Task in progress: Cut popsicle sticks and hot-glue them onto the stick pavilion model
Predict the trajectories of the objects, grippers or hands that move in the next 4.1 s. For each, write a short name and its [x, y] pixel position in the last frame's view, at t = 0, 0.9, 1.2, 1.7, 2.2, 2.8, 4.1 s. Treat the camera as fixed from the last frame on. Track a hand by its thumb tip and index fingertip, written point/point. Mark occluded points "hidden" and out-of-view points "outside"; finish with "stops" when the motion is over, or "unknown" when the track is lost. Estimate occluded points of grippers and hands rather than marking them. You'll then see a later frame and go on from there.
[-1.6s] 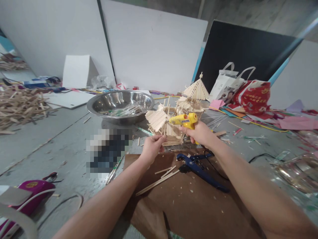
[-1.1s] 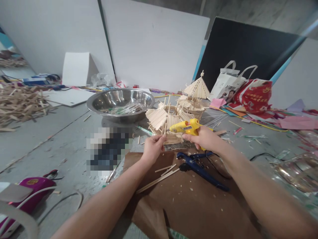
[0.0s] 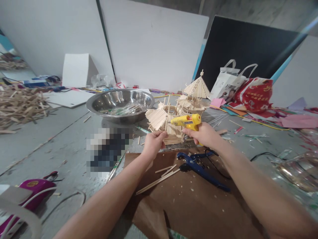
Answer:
yellow hot glue gun: [189, 121] [187, 119] [187, 119] [185, 118] [187, 119] [221, 126] [228, 126]
left hand: [167, 132]/[168, 137] [168, 132]/[169, 137] [168, 132]/[169, 138] [167, 131]/[169, 138] [166, 133]/[168, 138] [157, 140]/[155, 147] [146, 148]/[148, 149]
right hand: [183, 130]/[190, 137] [181, 128]/[187, 135] [181, 128]/[187, 135] [179, 127]/[184, 132] [181, 127]/[186, 132] [211, 133]/[209, 133] [217, 134]/[215, 135]

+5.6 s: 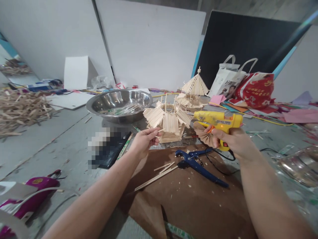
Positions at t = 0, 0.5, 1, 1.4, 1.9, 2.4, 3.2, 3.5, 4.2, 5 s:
yellow hot glue gun: [222, 121] [221, 122] [223, 121] [224, 120] [227, 119] [229, 118] [229, 118] [228, 118] stops
short wooden stick: [160, 131] [160, 134] [166, 151] hidden hidden hidden hidden hidden hidden hidden
thin wooden stick: hidden hidden hidden hidden hidden hidden [184, 130] [183, 133] [185, 135] [179, 138]
left hand: [159, 132]/[160, 130] [163, 137]/[162, 143] [163, 151]/[166, 152] [176, 149]/[176, 150] [176, 146]/[176, 148] [176, 147]/[176, 150] [187, 134]/[186, 139] [184, 134]/[183, 138] [182, 132]/[182, 135] [175, 145]/[173, 149]
right hand: [211, 130]/[209, 132] [211, 130]/[210, 134] [212, 130]/[210, 131] [214, 130]/[213, 131] stops

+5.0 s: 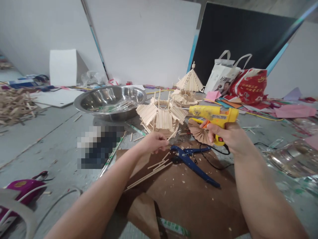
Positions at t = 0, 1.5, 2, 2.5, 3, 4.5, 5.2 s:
yellow hot glue gun: [217, 115] [217, 115] [226, 116] [218, 138] [215, 139] [222, 150] [222, 150]
blue cutting pliers: [188, 158] [188, 158] [188, 158] [188, 158] [188, 158] [192, 141] [192, 147]
thin wooden stick: [172, 135] [165, 155] [165, 153] [164, 156] [165, 154] [158, 146] [167, 152]
left hand: [169, 143]/[166, 147] [160, 160]/[158, 160] [158, 157]/[159, 157] [156, 167]/[156, 168] [163, 156]/[161, 155] [160, 152]/[160, 154] [169, 156]/[169, 161]
right hand: [206, 126]/[205, 126] [206, 126]/[205, 128] [218, 127]/[217, 125] [211, 147]/[215, 149] [214, 139]/[216, 142] [197, 155]/[199, 153] [192, 169]/[181, 157]

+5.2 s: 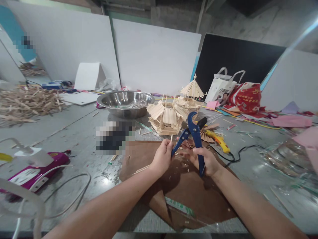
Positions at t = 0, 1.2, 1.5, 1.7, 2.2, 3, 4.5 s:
blue cutting pliers: [193, 134] [181, 145] [181, 144] [181, 145] [181, 144] [181, 142] [188, 145]
thin wooden stick: [171, 139] [172, 143] [173, 143] [173, 144] [174, 144] [173, 142] [179, 122]
left hand: [173, 142]/[173, 148] [174, 147]/[173, 152] [175, 148]/[173, 154] [175, 148]/[174, 155] [174, 148]/[175, 153] [175, 145]/[174, 151] [181, 127]/[179, 129]
right hand: [192, 151]/[183, 142] [188, 159]/[184, 143] [188, 158]/[184, 142] [188, 158]/[184, 144] [188, 157]/[185, 148] [188, 154]/[187, 148] [194, 153]/[192, 145]

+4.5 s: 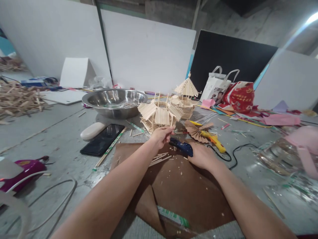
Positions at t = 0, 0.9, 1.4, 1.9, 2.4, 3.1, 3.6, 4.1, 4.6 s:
blue cutting pliers: [182, 147] [182, 147] [182, 147] [187, 136] [179, 143] [179, 144] stops
thin wooden stick: [172, 123] [173, 122] [171, 123] [169, 138] [172, 147] [171, 148] stops
left hand: [174, 128]/[172, 130] [173, 124]/[173, 127] [173, 126]/[174, 129] [170, 145]/[171, 149] [174, 152]/[173, 159] [172, 154]/[168, 164] [171, 154]/[167, 164] stops
right hand: [187, 155]/[186, 147] [189, 154]/[186, 148] [189, 155]/[185, 148] [190, 149]/[188, 139] [184, 155]/[182, 140] [184, 156]/[182, 141] [184, 157]/[181, 142] stops

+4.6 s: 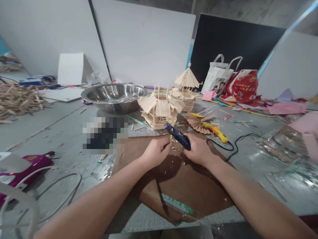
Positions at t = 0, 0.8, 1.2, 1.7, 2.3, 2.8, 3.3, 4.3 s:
thin wooden stick: [170, 139] [171, 140] [170, 139] [170, 137] [169, 137] [169, 139] [169, 140] [167, 125]
left hand: [172, 144]/[167, 154] [173, 146]/[170, 155] [172, 144]/[170, 154] [171, 143]/[168, 153] [171, 142]/[168, 152] [170, 145]/[168, 153] [169, 145]/[167, 153] [172, 131]/[169, 139]
right hand: [185, 147]/[182, 136] [184, 147]/[182, 135] [185, 147]/[182, 137] [185, 147]/[183, 139] [184, 146]/[185, 142] [184, 148]/[181, 135] [184, 147]/[182, 138] [185, 149]/[188, 140]

